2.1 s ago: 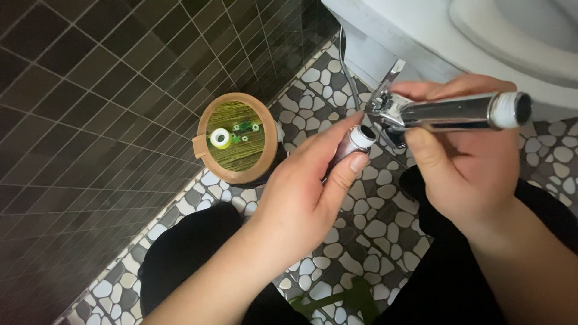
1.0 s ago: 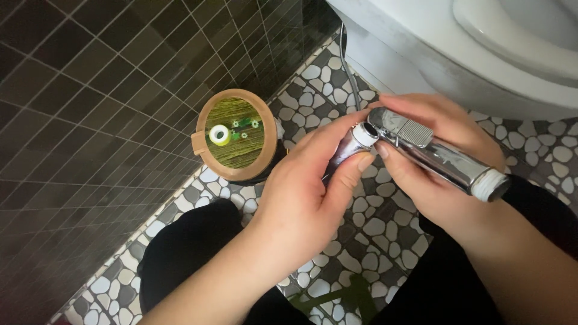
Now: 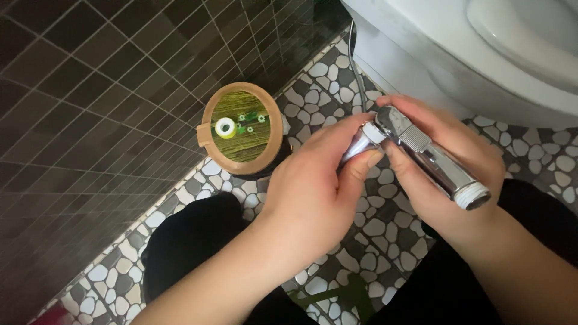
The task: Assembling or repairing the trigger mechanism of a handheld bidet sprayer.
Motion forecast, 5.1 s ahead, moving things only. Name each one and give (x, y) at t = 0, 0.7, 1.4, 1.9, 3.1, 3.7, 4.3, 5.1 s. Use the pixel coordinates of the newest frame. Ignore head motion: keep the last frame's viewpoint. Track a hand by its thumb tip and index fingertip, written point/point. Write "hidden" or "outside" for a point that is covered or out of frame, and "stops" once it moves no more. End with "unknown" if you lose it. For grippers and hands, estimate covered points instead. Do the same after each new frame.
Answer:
chrome bidet sprayer with lever trigger: (426, 155) (432, 155) (424, 158) (414, 160) (433, 151) (420, 156) (415, 161) (408, 159)
left hand: (370, 160)/(370, 119) (367, 161)/(374, 119) (365, 161)/(371, 126) (361, 161)/(368, 135) (369, 156)/(372, 120) (366, 158)/(367, 131) (363, 161)/(367, 140) (363, 153)/(364, 149)
right hand: (386, 149)/(397, 102) (387, 149)/(399, 102) (381, 151)/(393, 105) (374, 152)/(383, 108) (383, 152)/(395, 135) (379, 151)/(387, 112) (376, 158)/(386, 116) (372, 161)/(376, 114)

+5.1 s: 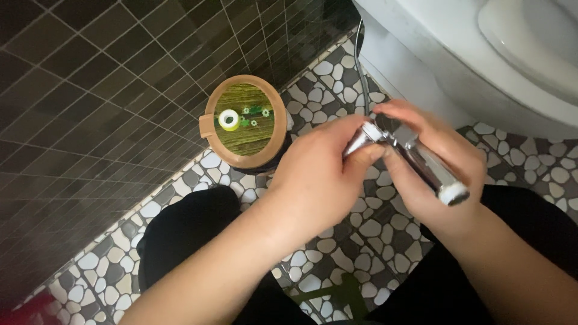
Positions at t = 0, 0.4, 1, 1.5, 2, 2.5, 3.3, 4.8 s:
chrome bidet sprayer with lever trigger: (417, 156) (415, 154) (429, 138) (444, 136) (454, 152) (426, 173) (444, 157) (441, 180)
slim T-shaped chrome sprayer: (357, 144) (357, 141) (350, 136) (344, 132) (350, 130) (361, 149) (347, 153) (340, 157)
left hand: (374, 148)/(374, 145) (374, 149)/(378, 136) (366, 148)/(370, 122) (369, 143)/(367, 108) (384, 136)/(378, 109) (396, 162)/(388, 128) (373, 143)/(386, 102) (381, 163)/(382, 102)
right hand: (381, 158)/(389, 110) (382, 150)/(400, 95) (393, 144)/(403, 87) (411, 149)/(430, 118) (405, 149)/(438, 105) (386, 160)/(417, 126) (397, 156)/(426, 119) (407, 183)/(434, 149)

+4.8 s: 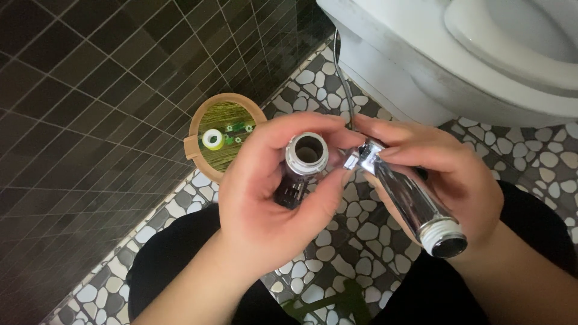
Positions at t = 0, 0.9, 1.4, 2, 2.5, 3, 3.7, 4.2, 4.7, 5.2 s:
chrome bidet sprayer with lever trigger: (397, 188) (366, 135) (351, 161) (345, 140) (333, 135) (337, 140) (337, 139) (338, 148) (335, 171) (343, 171)
slim T-shaped chrome sprayer: (296, 177) (300, 145) (299, 147) (290, 125) (286, 123) (289, 128) (287, 126) (289, 131) (294, 139) (305, 145)
left hand: (339, 178)/(326, 122) (333, 154)/(329, 115) (324, 161)/(333, 131) (319, 139)/(315, 97) (314, 123)/(314, 103) (319, 131)/(316, 110) (317, 130)/(315, 108) (319, 131)/(319, 116) (323, 154)/(326, 125) (334, 149)/(332, 135)
right hand: (373, 191)/(391, 157) (466, 113)/(401, 108) (366, 159)/(346, 168) (368, 137)/(342, 136) (356, 147)/(353, 120) (365, 146)/(359, 123) (360, 147)/(354, 125) (361, 148)/(349, 126) (357, 179)/(338, 131) (364, 157)/(345, 132)

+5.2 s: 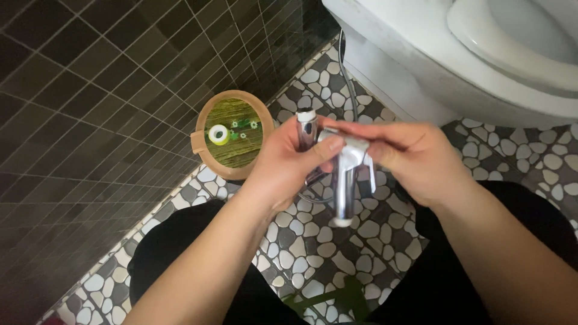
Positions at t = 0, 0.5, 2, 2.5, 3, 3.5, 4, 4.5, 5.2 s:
chrome bidet sprayer with lever trigger: (346, 167) (343, 148) (363, 134) (358, 142) (366, 150) (373, 153) (387, 157) (383, 156) (376, 163)
slim T-shaped chrome sprayer: (308, 141) (303, 134) (236, 133) stops
left hand: (337, 145)/(335, 132) (324, 123)/(329, 120) (346, 149)/(370, 67) (349, 147)/(357, 105) (353, 167)/(369, 120) (365, 165)/(376, 118) (372, 167)/(376, 117) stops
right hand: (366, 154)/(348, 128) (346, 136)/(327, 131) (387, 136)/(365, 82) (400, 144)/(385, 87) (406, 128)/(401, 108) (406, 124)/(403, 111) (419, 123)/(414, 109) (407, 124)/(412, 107) (413, 131)/(413, 113)

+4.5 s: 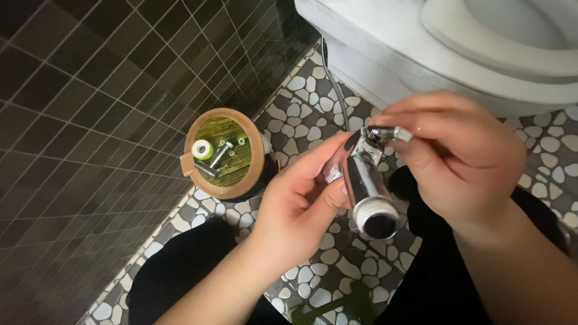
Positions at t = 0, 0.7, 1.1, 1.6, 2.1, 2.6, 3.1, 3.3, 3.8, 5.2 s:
chrome bidet sprayer with lever trigger: (361, 173) (355, 182) (360, 186) (384, 182) (369, 172) (349, 178) (340, 182) (332, 179) (328, 175) (324, 174)
left hand: (353, 188)/(354, 132) (351, 188)/(352, 135) (352, 192)/(354, 135) (361, 190)/(351, 133) (344, 177)/(329, 126) (347, 181)/(341, 145) (344, 196)/(346, 157) (330, 196)/(334, 153) (325, 187)/(330, 152) (337, 191)/(332, 156)
right hand: (384, 138)/(385, 122) (390, 146)/(387, 128) (383, 145)/(385, 134) (395, 147)/(392, 127) (417, 137)/(405, 147) (378, 161)/(372, 175) (370, 190)/(364, 200) (368, 187)/(373, 191) (350, 186)/(326, 187) (349, 186)/(341, 186)

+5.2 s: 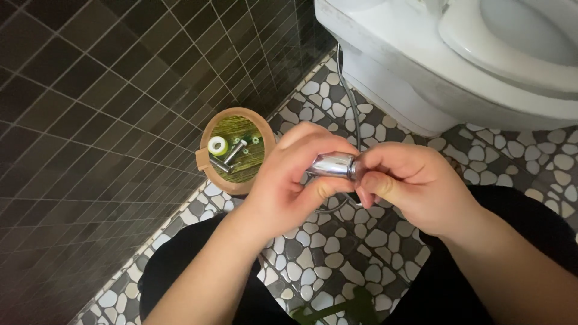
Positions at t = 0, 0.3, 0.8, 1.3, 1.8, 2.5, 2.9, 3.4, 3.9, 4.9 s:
chrome bidet sprayer with lever trigger: (341, 170) (338, 168) (332, 172) (332, 168) (328, 163) (322, 158) (323, 155) (325, 154) (328, 149) (331, 151)
left hand: (354, 186)/(352, 152) (348, 176)/(347, 144) (339, 165)/(336, 150) (344, 176)/(335, 150) (334, 167)/(320, 127) (302, 129)/(309, 120) (305, 120)/(312, 119) (302, 125)/(316, 120) (307, 125)/(327, 113) (302, 142)/(321, 110)
right hand: (364, 184)/(356, 183) (363, 178)/(352, 169) (355, 172)/(344, 168) (352, 166)/(345, 163) (351, 163)/(344, 158) (338, 160)/(332, 174) (337, 165)/(331, 172) (324, 167)/(328, 173) (320, 176)/(344, 174) (340, 174)/(343, 199)

